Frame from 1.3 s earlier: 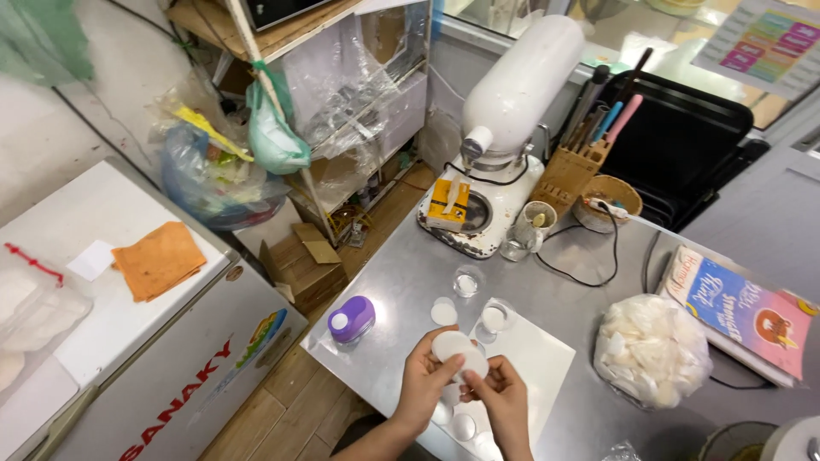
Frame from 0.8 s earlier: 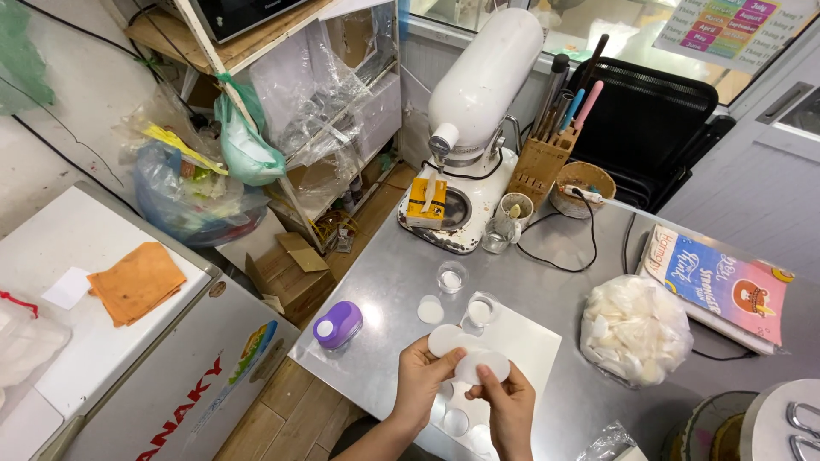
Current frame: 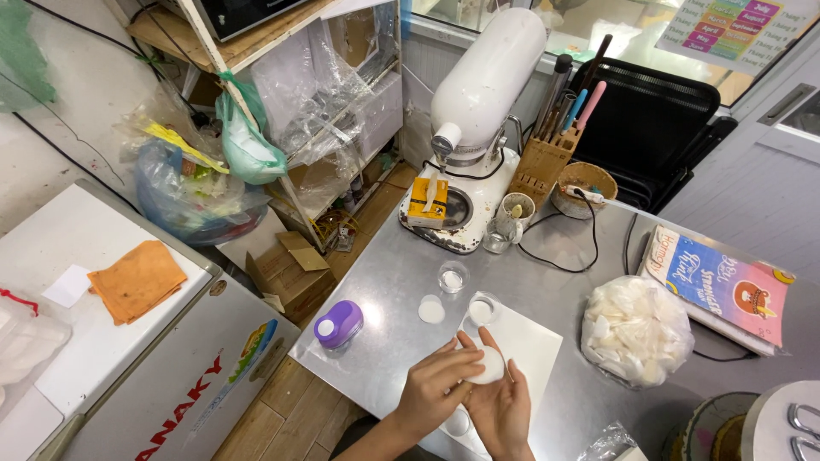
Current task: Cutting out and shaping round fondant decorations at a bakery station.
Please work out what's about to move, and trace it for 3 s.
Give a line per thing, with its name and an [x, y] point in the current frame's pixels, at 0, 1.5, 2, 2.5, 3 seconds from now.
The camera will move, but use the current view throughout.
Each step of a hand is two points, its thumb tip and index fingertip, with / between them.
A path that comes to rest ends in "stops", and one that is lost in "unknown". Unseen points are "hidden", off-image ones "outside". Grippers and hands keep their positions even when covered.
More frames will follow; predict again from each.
stack of white round discs: [483, 365] [482, 392] [472, 418] [472, 406] [455, 352]
flat white round disc: [432, 309] [432, 309] [429, 310] [425, 320] [427, 337]
left hand: [474, 381]/[478, 364] [468, 361]/[467, 324] [436, 327]/[425, 286] [433, 333]/[424, 310] [434, 332]/[433, 327]
right hand: [504, 359]/[481, 331] [517, 364]/[476, 343] [495, 391]/[466, 387] [492, 383]/[467, 378] [468, 343]/[448, 340]

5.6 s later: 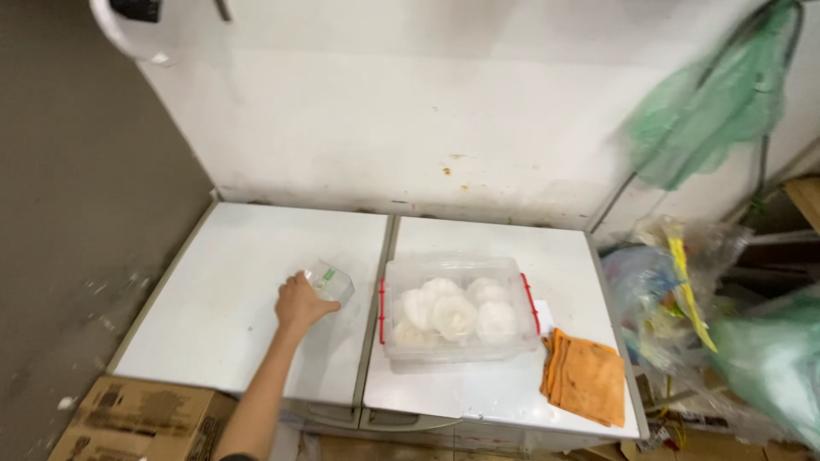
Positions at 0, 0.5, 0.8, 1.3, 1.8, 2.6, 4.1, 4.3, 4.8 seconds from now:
clear square plastic box: [328, 287] [515, 384] outside outside outside outside outside stops
clear lid with green label: [328, 277] [499, 370] outside outside outside outside outside outside outside
left hand: [337, 310]/[300, 278] [502, 413]/[486, 337] outside/[620, 434] outside outside outside outside outside outside

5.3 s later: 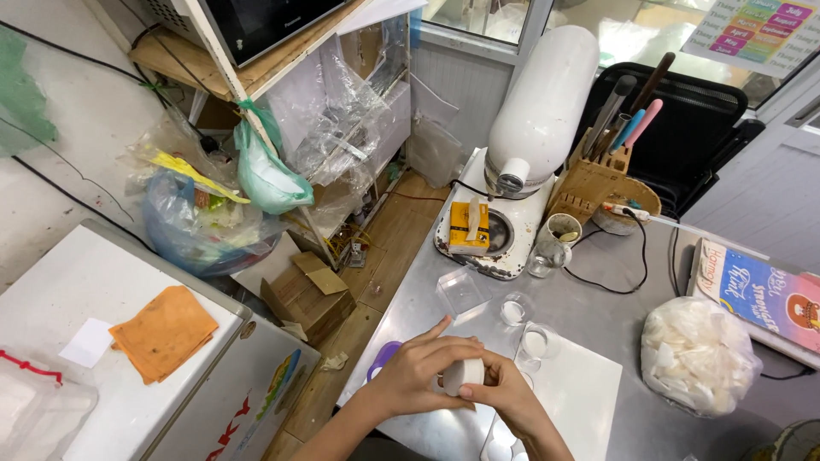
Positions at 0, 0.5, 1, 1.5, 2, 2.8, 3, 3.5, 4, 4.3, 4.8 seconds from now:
stack of white round discs: [465, 376] [464, 375] [467, 377] [467, 379] [428, 358] [396, 344] [401, 342] [409, 325] [406, 305] [399, 309] [385, 318]
small stack of white discs: hidden hidden hidden hidden [479, 367] [452, 279] [459, 280] [456, 286] [447, 282] stops
left hand: [476, 397]/[481, 350] [467, 406]/[472, 359] [462, 399]/[475, 359] [458, 401]/[463, 362] [439, 400]/[444, 339] [385, 360]/[397, 336] [392, 349]/[397, 326] [422, 344]/[404, 331] [414, 324]/[407, 303] [413, 323]/[402, 311] [393, 326]/[387, 312]
right hand: [462, 387]/[453, 362] [453, 398]/[453, 358] [452, 402]/[459, 352] [453, 405]/[457, 353] [462, 392]/[462, 344] [444, 295]/[462, 281] [450, 283]/[471, 279] [466, 285]/[478, 268] [454, 284]/[451, 271] [448, 295]/[454, 276] [451, 297]/[450, 279]

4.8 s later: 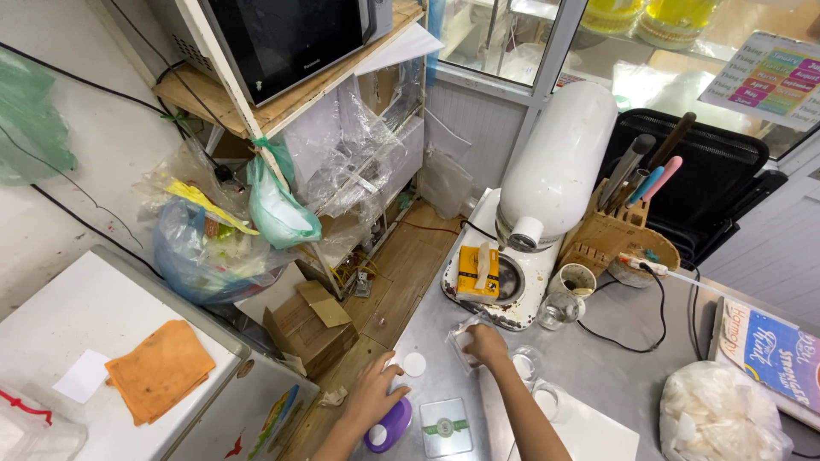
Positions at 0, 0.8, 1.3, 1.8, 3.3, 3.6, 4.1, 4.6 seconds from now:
stack of white round discs: [398, 382] [490, 434] [481, 439] [490, 454] outside outside outside outside
small stack of white discs: [464, 341] [490, 381] stops
left hand: [406, 391]/[401, 374] [485, 425]/[485, 418] [467, 443]/[473, 421] outside/[482, 444] outside/[518, 449] outside outside outside
right hand: [469, 353]/[468, 332] [501, 454]/[507, 415] [511, 457]/[506, 436] outside/[509, 444] [531, 440]/[486, 414] [538, 450]/[508, 416] outside/[483, 419] outside/[501, 450]

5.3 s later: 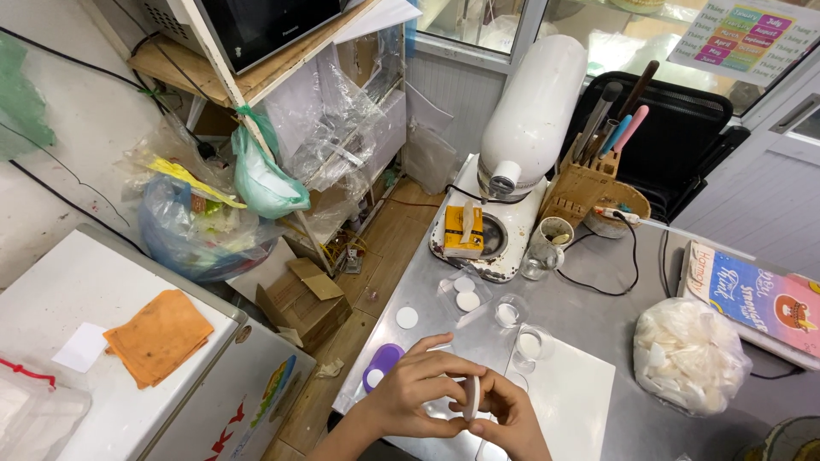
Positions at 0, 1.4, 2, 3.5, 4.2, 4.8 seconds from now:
stack of white round discs: [473, 397] [436, 367] [468, 384] [489, 365] [510, 414] [504, 408]
left hand: [464, 422]/[455, 404] [426, 390]/[422, 365] [463, 416]/[451, 380] [473, 342]/[469, 343] [460, 316]/[464, 291] [462, 297]/[470, 292]
right hand: [469, 421]/[472, 403] [503, 401]/[491, 395] [483, 395]/[480, 389] [499, 367]/[486, 348] [510, 398]/[506, 389] [505, 390]/[499, 382]

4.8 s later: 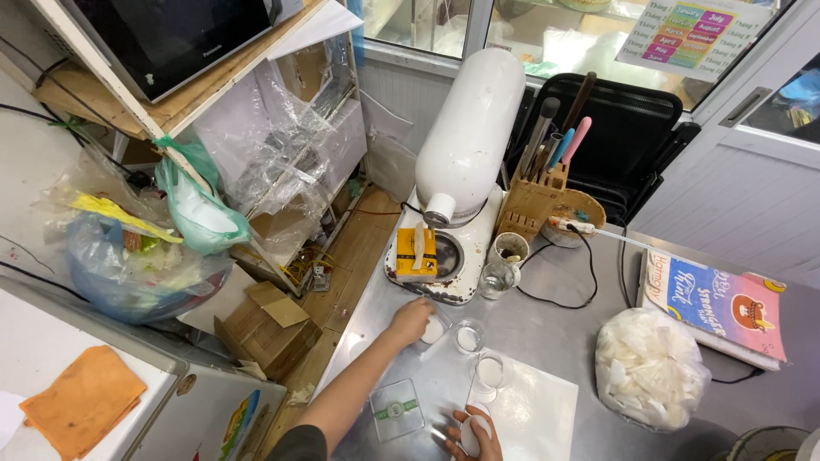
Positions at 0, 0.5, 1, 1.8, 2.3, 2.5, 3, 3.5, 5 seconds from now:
stack of white round discs: [474, 435] [431, 377] [447, 375] [441, 397] [453, 404] [459, 407] [459, 418] [458, 426] [450, 423]
left hand: [425, 320]/[433, 314] [425, 347]/[430, 342] [458, 398]/[447, 366] [435, 411]/[444, 383] [439, 411]/[448, 382] [434, 412]/[450, 388] [433, 424]/[442, 406] [439, 427]/[445, 410] [451, 454]/[443, 422]
right hand: [474, 417]/[468, 407] [441, 362]/[429, 356] [491, 372]/[463, 340] [487, 383]/[443, 358] [479, 387]/[446, 365] [491, 393]/[460, 373] [492, 393]/[470, 407] [489, 396]/[464, 413] [483, 403]/[447, 384]

